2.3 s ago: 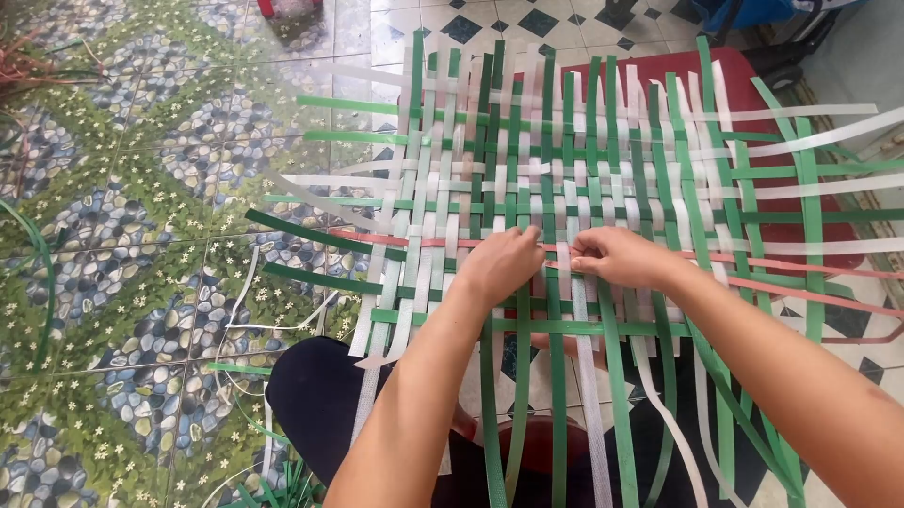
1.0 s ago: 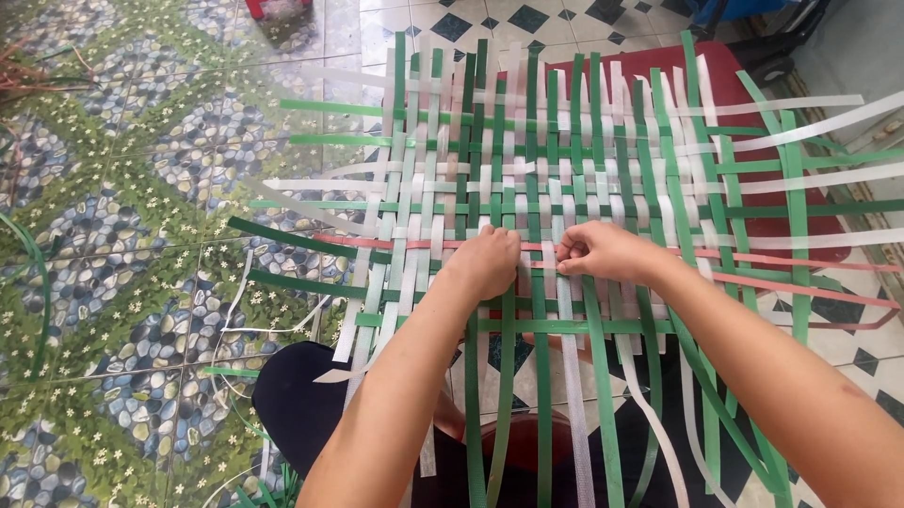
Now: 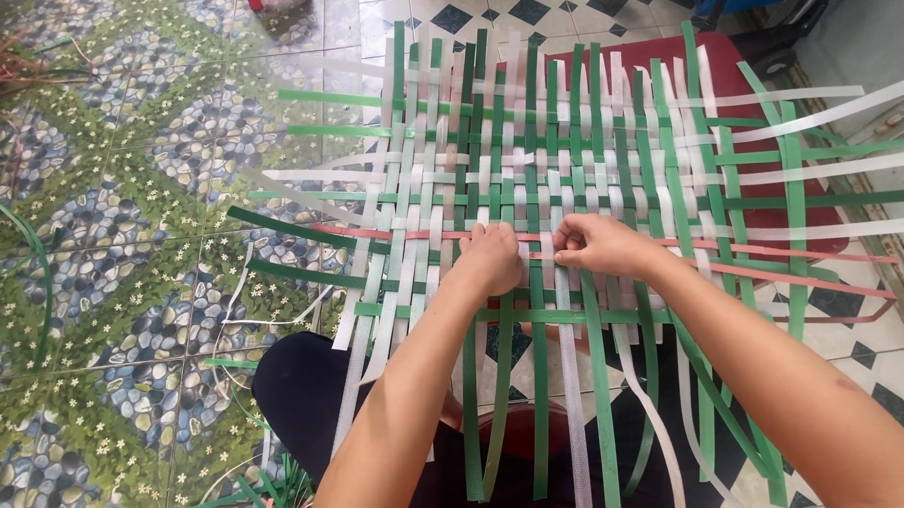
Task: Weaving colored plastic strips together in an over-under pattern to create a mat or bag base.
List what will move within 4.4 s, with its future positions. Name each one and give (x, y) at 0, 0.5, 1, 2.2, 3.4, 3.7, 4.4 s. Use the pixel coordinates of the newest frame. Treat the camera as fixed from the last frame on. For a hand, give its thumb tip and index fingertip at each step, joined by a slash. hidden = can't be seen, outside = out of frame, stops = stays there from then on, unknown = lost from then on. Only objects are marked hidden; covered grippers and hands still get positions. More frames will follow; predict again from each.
thin pink plastic strip: (734, 271) (727, 270) (730, 272) (703, 269) (714, 270) (723, 270) (725, 269)
right hand: (557, 261)/(559, 253) (533, 253)/(517, 244) (521, 255)/(511, 253) (514, 254)/(512, 254) (555, 268)/(555, 243) (557, 267)/(560, 242) (566, 261)/(563, 250)

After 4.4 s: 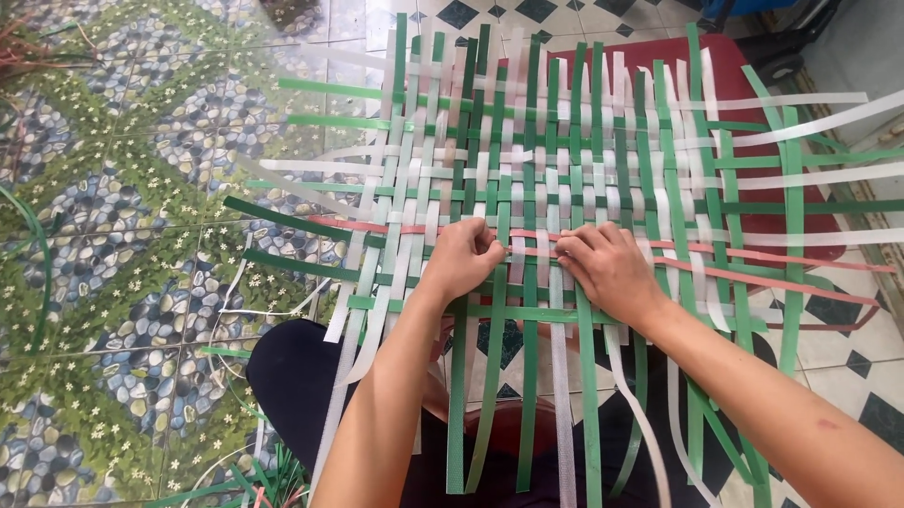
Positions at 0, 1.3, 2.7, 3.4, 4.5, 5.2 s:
left hand: (497, 246)/(493, 254) (500, 242)/(495, 252) (500, 244)/(508, 246) (504, 264)/(511, 259) (494, 254)/(494, 255) (470, 232)/(472, 237)
right hand: (560, 259)/(558, 249) (551, 247)/(561, 249) (554, 255)/(560, 254) (553, 254)/(561, 253) (551, 251)/(561, 252) (540, 238)/(565, 252)

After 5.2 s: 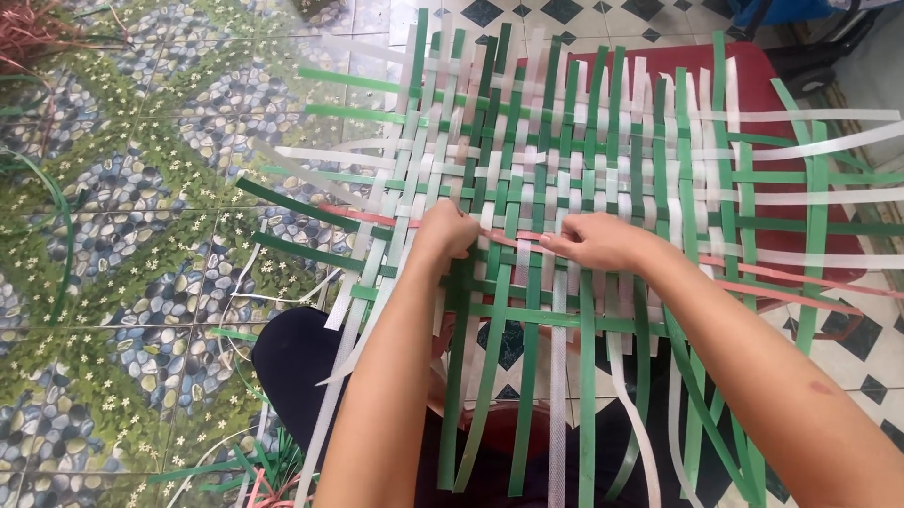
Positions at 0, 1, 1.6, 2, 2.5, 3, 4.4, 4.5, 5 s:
thin pink plastic strip: (734, 286) (679, 274) (683, 277) stops
left hand: (475, 230)/(478, 235) (472, 232)/(475, 229) (474, 238)/(476, 235) (499, 267)/(480, 262) (494, 259)/(484, 265) (493, 260)/(486, 265) (499, 256)/(495, 270) (498, 256)/(495, 269) (500, 253)/(491, 263)
right hand: (545, 240)/(571, 256) (506, 245)/(522, 256) (517, 256)/(532, 262) (515, 247)/(520, 262) (516, 254)/(524, 259) (519, 250)/(530, 261) (519, 255)/(513, 257) (522, 255)/(512, 255) (512, 251)/(511, 260)

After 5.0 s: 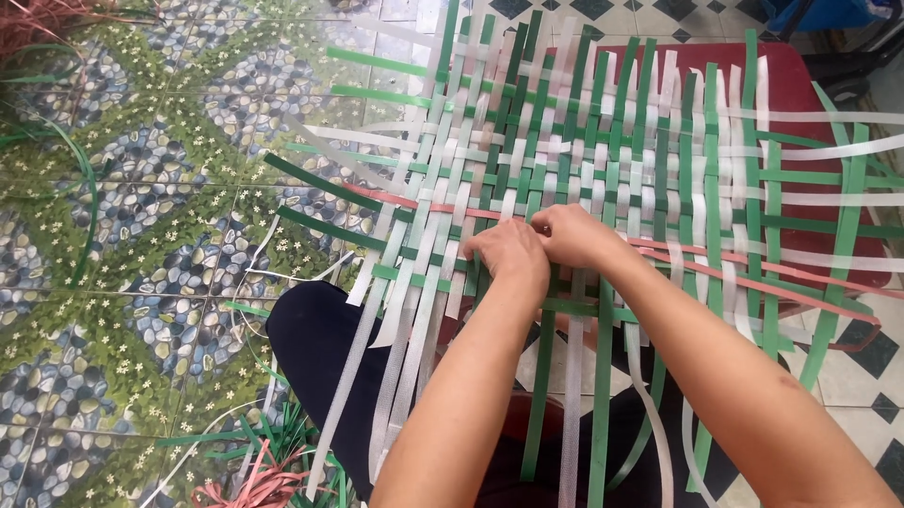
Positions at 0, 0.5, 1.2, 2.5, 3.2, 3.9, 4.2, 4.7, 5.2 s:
left hand: (519, 235)/(510, 246) (509, 253)/(499, 248) (523, 240)/(508, 247) (505, 257)/(496, 251) (511, 253)/(499, 251) (492, 254)/(488, 235) (495, 256)/(490, 231) (494, 248)/(501, 236) (496, 237)/(496, 230)

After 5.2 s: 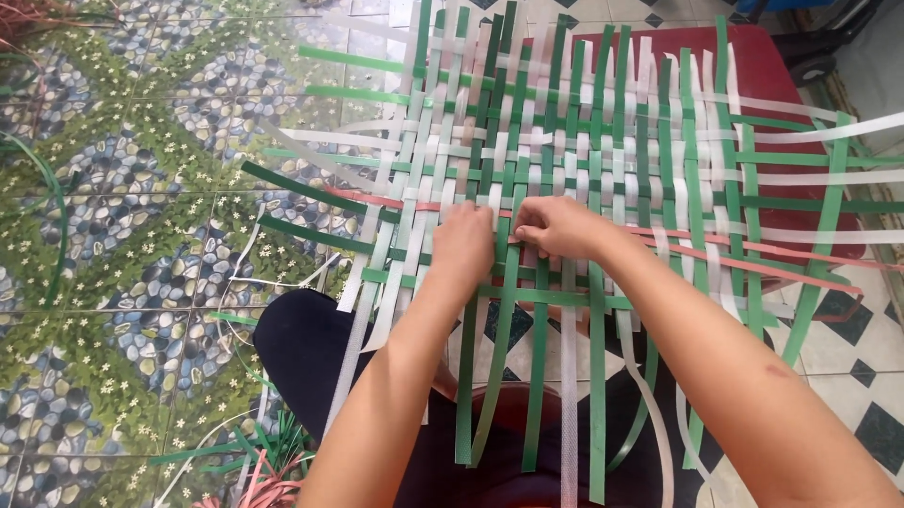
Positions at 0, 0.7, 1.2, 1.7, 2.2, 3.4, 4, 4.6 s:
thin pink plastic strip: (688, 251) (688, 254) (684, 251) (683, 249) (686, 235) (647, 247) (643, 248) (654, 248)
left hand: (484, 235)/(483, 228) (482, 224)/(476, 228) (477, 222)/(470, 230) (490, 229)/(474, 221) (485, 225)/(477, 230) (446, 142)/(449, 164) (463, 240)/(457, 226) (469, 236)/(454, 223)
right hand: (521, 234)/(521, 237) (515, 236)/(517, 230) (510, 228)/(516, 235) (514, 225)/(541, 231) (536, 206)/(570, 228) (456, 159)/(452, 209) (482, 182)/(490, 201) (503, 218)/(514, 234)

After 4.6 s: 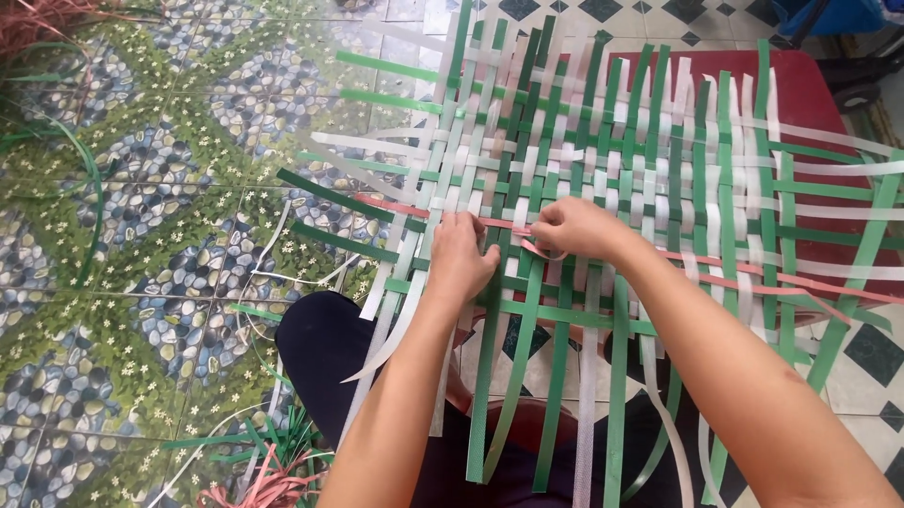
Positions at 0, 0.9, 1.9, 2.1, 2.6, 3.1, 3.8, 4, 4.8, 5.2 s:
thin pink plastic strip: (686, 274) (674, 273) (708, 279) (676, 273) (672, 271) (667, 269) (657, 269) (659, 271) (682, 275) (686, 276)
left hand: (495, 249)/(481, 234) (509, 262)/(492, 259) (511, 253)/(493, 258) (511, 253)/(493, 259) (512, 258)/(491, 259) (506, 262)/(476, 228) (470, 244)/(475, 237) (480, 249)/(482, 236) (478, 240)/(471, 246) (455, 220)/(451, 230)
right hand: (531, 232)/(541, 249) (525, 241)/(534, 256) (516, 248)/(525, 250) (524, 246)/(531, 246) (521, 238)/(524, 252) (517, 248)/(524, 261) (509, 247)/(517, 258) (513, 256)/(516, 259) (518, 245)/(517, 233) (525, 251)/(517, 237)

